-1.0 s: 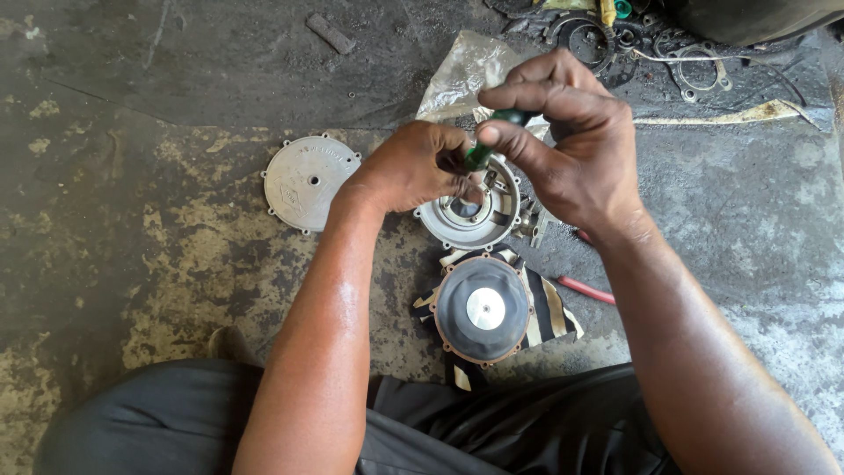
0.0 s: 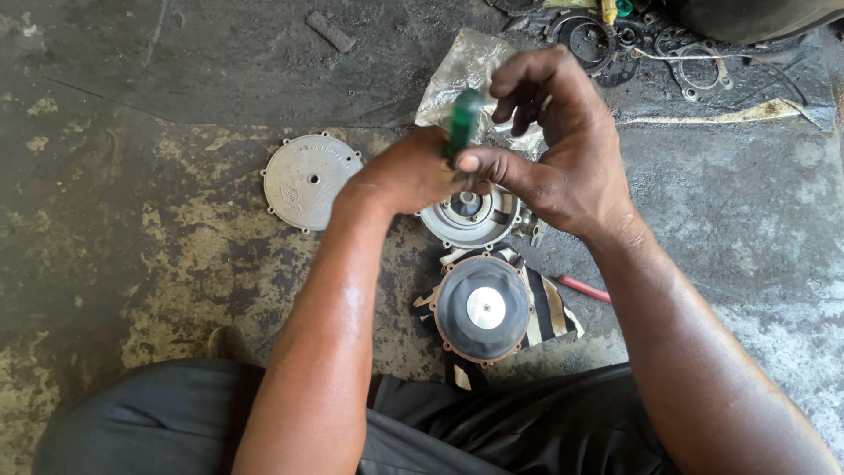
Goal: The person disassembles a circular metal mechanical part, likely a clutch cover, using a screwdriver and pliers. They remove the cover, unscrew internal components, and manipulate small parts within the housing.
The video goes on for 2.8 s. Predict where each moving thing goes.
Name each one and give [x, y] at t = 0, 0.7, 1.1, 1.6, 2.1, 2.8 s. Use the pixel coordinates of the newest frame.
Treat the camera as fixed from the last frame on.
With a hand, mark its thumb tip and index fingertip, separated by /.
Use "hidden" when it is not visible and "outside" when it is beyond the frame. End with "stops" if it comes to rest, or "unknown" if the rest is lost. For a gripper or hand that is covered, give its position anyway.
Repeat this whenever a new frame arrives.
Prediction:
green-handled screwdriver: [460, 135] [433, 90] [374, 128] [359, 165] [374, 168] [374, 168]
left hand: [480, 178]/[476, 186] [415, 128]/[423, 145] [358, 163]/[362, 161] [336, 192]/[338, 195] [440, 205]/[432, 197] [448, 214]/[437, 191]
right hand: [474, 168]/[500, 98] [470, 216]/[484, 213] [484, 221]/[468, 209] [471, 232]/[467, 212] [482, 210]/[490, 200] [491, 196]/[483, 174]

